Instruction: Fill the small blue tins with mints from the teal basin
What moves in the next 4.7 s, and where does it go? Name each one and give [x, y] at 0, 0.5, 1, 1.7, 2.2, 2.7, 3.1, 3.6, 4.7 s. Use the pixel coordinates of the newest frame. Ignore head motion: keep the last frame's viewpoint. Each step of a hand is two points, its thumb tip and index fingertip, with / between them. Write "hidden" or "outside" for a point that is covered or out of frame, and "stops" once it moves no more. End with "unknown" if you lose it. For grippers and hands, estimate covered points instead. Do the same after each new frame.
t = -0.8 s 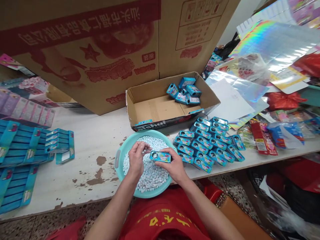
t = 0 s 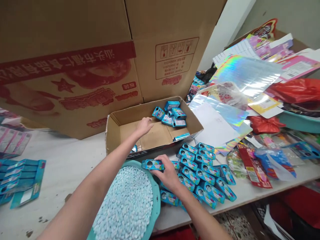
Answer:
small blue mint tin: [158, 113] [157, 116] [137, 193] [147, 205] [132, 208] [134, 202] [136, 204] [136, 202] [138, 201]
left hand: [152, 124]/[152, 120] [159, 116]/[157, 116] [132, 184]/[133, 178] [129, 178]/[128, 181] [111, 185]/[113, 186] [115, 179]/[118, 184] [116, 178]/[119, 185] [117, 179]/[121, 183] [139, 184]/[134, 186]
right hand: [153, 169]/[155, 162] [155, 166]/[153, 161] [137, 203]/[141, 175] [143, 209]/[150, 197] [127, 215]/[129, 201] [128, 212]/[131, 196] [128, 210]/[131, 195] [129, 209]/[132, 195] [136, 207]/[142, 192]

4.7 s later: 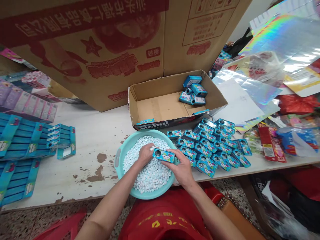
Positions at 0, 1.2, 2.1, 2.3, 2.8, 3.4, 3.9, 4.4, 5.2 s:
small blue mint tin: [164, 156] [160, 158] [157, 156] [158, 155] [165, 155] [264, 178] [245, 130] [242, 131] hidden
left hand: [160, 147]/[155, 149] [147, 138]/[148, 141] [148, 134]/[147, 140] [146, 134]/[146, 140] [159, 161]/[165, 152] [153, 150]/[150, 144] [156, 152]/[155, 149] [159, 150]/[154, 145] [158, 150]/[153, 149]
right hand: [163, 160]/[167, 151] [157, 162]/[159, 153] [155, 162]/[159, 151] [157, 162]/[161, 151] [160, 161]/[163, 151] [264, 178]/[275, 178] [246, 129]/[252, 128] [244, 135]/[246, 130] [194, 95]/[196, 87]

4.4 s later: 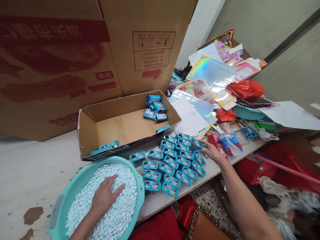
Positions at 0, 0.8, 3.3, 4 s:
small blue mint tin: [198, 143] hidden [193, 152] [193, 152]
small blue mint tin: [159, 107] [157, 108] [132, 206] [109, 212]
left hand: [122, 183]/[118, 176] [121, 183]/[117, 182] [106, 180]/[109, 183] [91, 190]/[91, 188]
right hand: [198, 148]/[199, 143] [157, 114]/[158, 107] [130, 206]/[138, 188] [102, 221]/[107, 194]

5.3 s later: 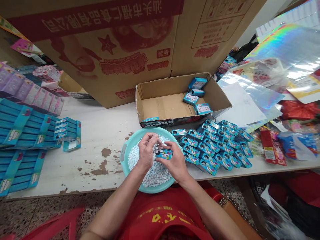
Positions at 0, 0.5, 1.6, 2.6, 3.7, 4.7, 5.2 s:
small blue mint tin: [163, 155] [164, 154] [165, 154] [162, 156] [166, 154] [170, 154] [204, 175]
left hand: [157, 135]/[158, 138] [156, 136]/[158, 139] [151, 138]/[153, 141] [153, 134]/[154, 136] [145, 133]/[147, 136] [161, 144]/[162, 143] [166, 115]/[164, 111]
right hand: [156, 159]/[164, 144] [157, 158]/[165, 144] [159, 157]/[164, 148] [153, 159]/[161, 145] [159, 159]/[169, 148] [161, 158]/[169, 149] [198, 175]/[203, 169]

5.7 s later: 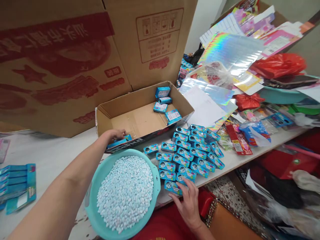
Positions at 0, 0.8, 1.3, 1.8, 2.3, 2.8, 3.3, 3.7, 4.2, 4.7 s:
small blue mint tin: [173, 188] [168, 197] stops
small blue mint tin: [120, 141] [141, 186] [161, 185] [145, 188] [136, 188] [135, 185] [134, 188] [134, 185] [134, 185] [149, 187]
left hand: [128, 138]/[126, 134] [125, 170]/[131, 171] [140, 167]/[138, 166] [119, 172]/[122, 176] [110, 173]/[113, 174] [113, 170]/[114, 173] [113, 171]/[115, 173] [113, 172]/[115, 176] [112, 176]/[115, 179] [139, 163]/[139, 162]
right hand: [173, 192]/[177, 184] [140, 192]/[140, 179] [157, 184]/[162, 172] [137, 198]/[144, 184] [126, 198]/[130, 186] [125, 196]/[129, 184] [124, 195]/[129, 183] [125, 196]/[129, 183] [127, 194]/[131, 181] [140, 194]/[145, 179]

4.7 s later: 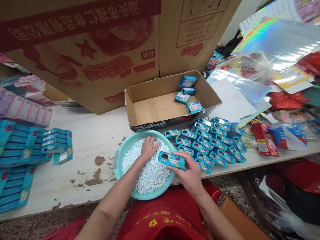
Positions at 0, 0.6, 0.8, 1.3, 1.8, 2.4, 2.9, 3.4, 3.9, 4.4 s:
small blue mint tin: [171, 161] [162, 158] [154, 162] [156, 159] [158, 158] [160, 159] [159, 161] [156, 161] [196, 171] [177, 144]
teal basin of mints: [145, 165] [145, 165] [145, 165] [145, 165] [145, 165] [145, 165] [145, 165] [145, 165] [145, 164] [138, 166]
left hand: [158, 144]/[157, 143] [144, 144]/[143, 150] [140, 144]/[139, 147] [143, 140]/[142, 144] [147, 140]/[146, 143] [149, 138]/[148, 144] [143, 139]/[143, 144] [138, 139]/[139, 141] [124, 148]/[122, 144] [116, 149]/[114, 146]
right hand: [166, 163]/[170, 153] [158, 162]/[162, 153] [151, 165]/[153, 157] [151, 165]/[154, 156] [153, 164]/[156, 155] [155, 163]/[158, 154] [155, 164]/[159, 155] [153, 167]/[158, 156] [195, 173]/[200, 165] [178, 145]/[184, 140]

